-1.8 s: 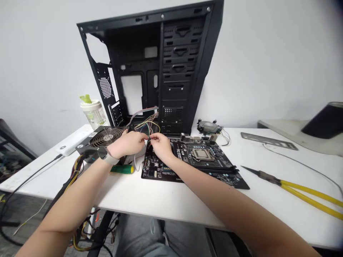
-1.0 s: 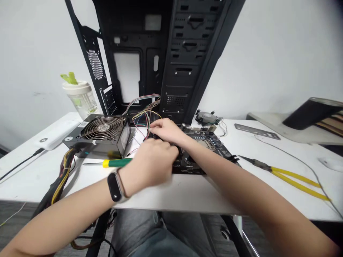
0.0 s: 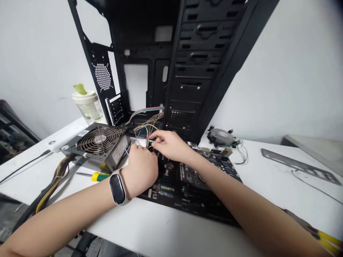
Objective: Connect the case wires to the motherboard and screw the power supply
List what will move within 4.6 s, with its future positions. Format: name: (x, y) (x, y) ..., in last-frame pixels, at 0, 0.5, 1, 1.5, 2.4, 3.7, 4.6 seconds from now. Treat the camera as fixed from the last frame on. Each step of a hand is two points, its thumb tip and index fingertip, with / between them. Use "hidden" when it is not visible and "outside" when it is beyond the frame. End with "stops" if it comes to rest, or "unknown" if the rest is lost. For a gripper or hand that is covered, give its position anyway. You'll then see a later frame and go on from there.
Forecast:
left hand: (154, 161)/(148, 162) (153, 162)/(148, 164) (152, 164)/(147, 159) (152, 162)/(148, 158) (138, 145)/(140, 142) (137, 150)/(139, 153) (136, 149)/(141, 151)
right hand: (154, 144)/(149, 142) (161, 149)/(157, 155) (153, 154)/(145, 155) (153, 150)/(144, 149) (148, 151)/(143, 148) (154, 138)/(153, 137) (155, 147)/(146, 141)

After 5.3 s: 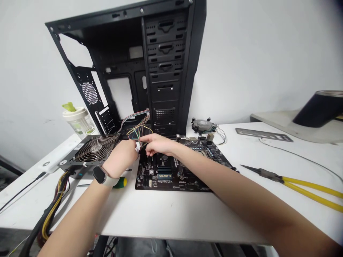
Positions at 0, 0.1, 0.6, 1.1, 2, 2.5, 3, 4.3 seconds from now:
left hand: (134, 148)/(135, 153) (134, 148)/(135, 152) (133, 149)/(135, 153) (133, 161)/(138, 165) (130, 163)/(131, 163) (133, 162)/(134, 163) (131, 154)/(133, 157) (177, 185)/(148, 157)
right hand: (147, 151)/(133, 143) (146, 148)/(133, 142) (146, 151)/(131, 142) (149, 147)/(143, 149) (143, 160)/(129, 153) (137, 159)/(124, 157) (143, 151)/(131, 146) (140, 152)/(141, 153)

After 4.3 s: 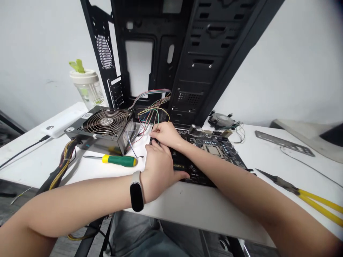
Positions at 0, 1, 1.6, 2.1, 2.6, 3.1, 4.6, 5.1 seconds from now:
left hand: (186, 174)/(160, 141) (183, 171)/(160, 141) (184, 171)/(159, 141) (183, 170)/(161, 142) (183, 170)/(161, 142) (183, 170)/(161, 142) (182, 171)/(161, 142) (182, 167)/(161, 139)
right hand: (150, 134)/(151, 136) (150, 134)/(153, 136) (146, 137)/(144, 134) (170, 121)/(169, 116) (158, 131)/(154, 125) (152, 130)/(152, 133) (152, 124)/(152, 127) (153, 122)/(153, 125)

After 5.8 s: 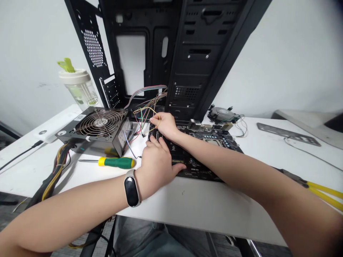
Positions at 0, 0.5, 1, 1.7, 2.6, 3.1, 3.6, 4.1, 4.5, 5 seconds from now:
left hand: (183, 165)/(159, 137) (183, 164)/(159, 137) (183, 164)/(160, 137) (182, 164)/(159, 137) (181, 163)/(159, 137) (179, 162)/(160, 137) (237, 222)/(224, 182) (247, 236)/(231, 196) (240, 225)/(230, 194) (225, 203)/(222, 173)
right hand: (150, 119)/(151, 122) (150, 122)/(145, 120) (150, 124)/(149, 127) (147, 121)/(146, 117) (154, 112)/(151, 110) (264, 86)/(253, 89) (272, 134)/(260, 134) (244, 138)/(236, 133) (225, 148)/(217, 150) (218, 163)/(210, 156)

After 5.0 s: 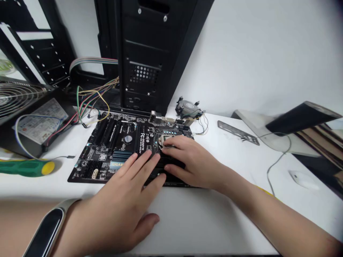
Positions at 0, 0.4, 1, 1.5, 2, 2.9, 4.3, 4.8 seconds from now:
metal CPU socket retention plate with lever: (164, 141) (164, 146) (164, 146) (163, 148) (169, 144) (193, 133) hidden hidden
right hand: (164, 166)/(161, 156) (164, 163)/(160, 156) (162, 166)/(162, 159) (165, 172)/(161, 160) (174, 153)/(169, 151) (188, 136)/(187, 116) (170, 149)/(168, 143) (170, 150)/(170, 141)

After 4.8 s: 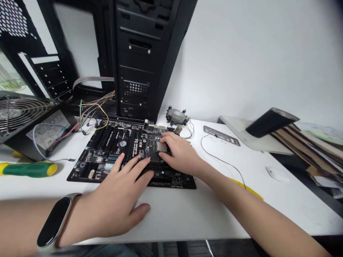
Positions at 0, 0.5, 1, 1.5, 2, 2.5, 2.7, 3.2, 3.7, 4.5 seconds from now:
square CPU chip: (161, 147) (163, 146) (195, 121) (193, 146) stops
left hand: (149, 202)/(153, 177) (148, 201)/(153, 176) (145, 201)/(152, 176) (148, 202)/(153, 176) (149, 202)/(153, 175) (142, 178)/(146, 156) (118, 138)/(125, 133) (114, 141)/(117, 143) (117, 141)/(116, 146) (117, 141)/(115, 146)
right hand: (161, 152)/(161, 144) (163, 149)/(163, 145) (199, 121)/(199, 113) (194, 145)/(191, 143) (191, 144)/(191, 144) unknown

